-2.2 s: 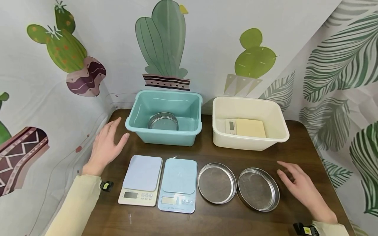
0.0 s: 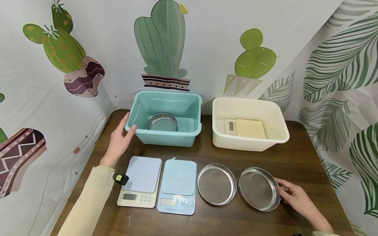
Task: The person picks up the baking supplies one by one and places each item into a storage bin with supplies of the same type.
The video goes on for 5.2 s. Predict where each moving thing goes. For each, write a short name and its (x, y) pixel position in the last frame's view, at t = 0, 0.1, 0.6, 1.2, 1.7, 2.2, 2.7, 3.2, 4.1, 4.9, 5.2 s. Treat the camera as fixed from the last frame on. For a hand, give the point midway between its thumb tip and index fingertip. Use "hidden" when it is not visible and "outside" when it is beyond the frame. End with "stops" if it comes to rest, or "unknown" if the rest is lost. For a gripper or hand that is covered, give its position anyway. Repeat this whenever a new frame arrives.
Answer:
round metal sieve: (259, 189) (259, 188) (262, 182) (260, 176) (255, 172) (250, 164) (245, 154) (238, 140) (220, 121) (210, 110) (205, 105)
right hand: (275, 184) (276, 184) (280, 181) (281, 175) (276, 168) (272, 160) (267, 150) (262, 136) (242, 117) (231, 104) (227, 101)

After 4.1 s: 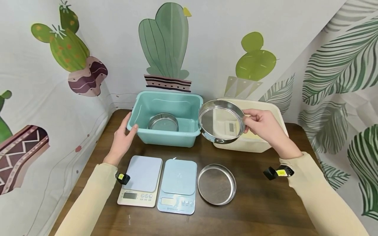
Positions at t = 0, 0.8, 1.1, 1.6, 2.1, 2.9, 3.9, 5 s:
round metal sieve: (221, 121) (212, 110) (207, 106) (199, 101) (192, 96) (181, 89) (166, 94) (158, 106)
right hand: (242, 118) (232, 105) (228, 101) (220, 96) (213, 90) (199, 83) (183, 86) (172, 95)

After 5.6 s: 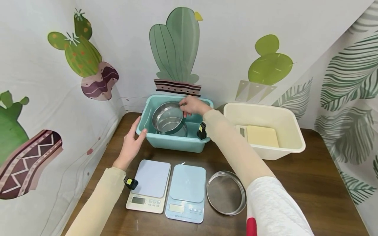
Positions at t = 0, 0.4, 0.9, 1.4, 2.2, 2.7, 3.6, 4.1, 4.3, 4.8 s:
round metal sieve: (168, 118) (170, 122) (171, 123) stops
right hand: (180, 106) (179, 108) (179, 109) (178, 111) (178, 113) (186, 121) (181, 112) (183, 117) (186, 119) (200, 123)

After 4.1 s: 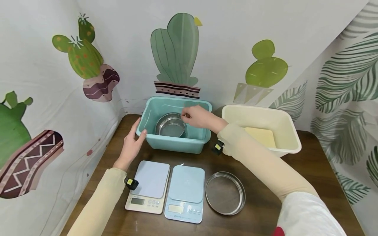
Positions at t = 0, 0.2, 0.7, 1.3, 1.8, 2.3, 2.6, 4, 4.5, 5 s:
right hand: (182, 118) (185, 120) (199, 124) (216, 135) (228, 146) (236, 161) (240, 168) (242, 180) (241, 182) (240, 183)

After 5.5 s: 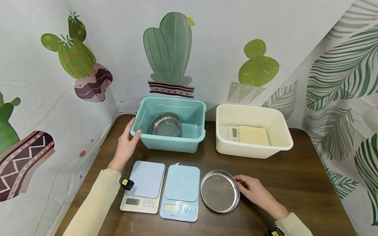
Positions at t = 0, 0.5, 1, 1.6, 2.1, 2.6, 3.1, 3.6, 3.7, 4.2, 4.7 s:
round metal sieve: (220, 191) (220, 192) (221, 192) (223, 188) (222, 187) (221, 185) (221, 182) (221, 179) (221, 178) (222, 172) (226, 161)
right hand: (235, 183) (234, 184) (236, 183) (238, 182) (239, 182) (239, 179) (239, 177) (239, 174) (239, 173) (240, 166) (245, 156)

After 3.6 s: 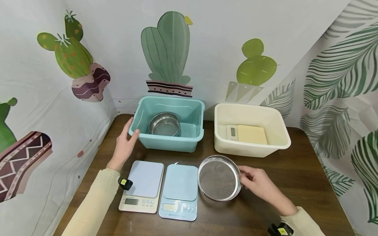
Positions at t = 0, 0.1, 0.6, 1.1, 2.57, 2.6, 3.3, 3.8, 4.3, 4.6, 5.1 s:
round metal sieve: (219, 178) (219, 177) (220, 171) (224, 160) (220, 142) (219, 141) (212, 127) (205, 119) (195, 112) (189, 108) (183, 105)
right hand: (237, 173) (238, 172) (239, 165) (244, 155) (240, 135) (239, 135) (233, 121) (226, 114) (217, 107) (210, 102) (202, 100)

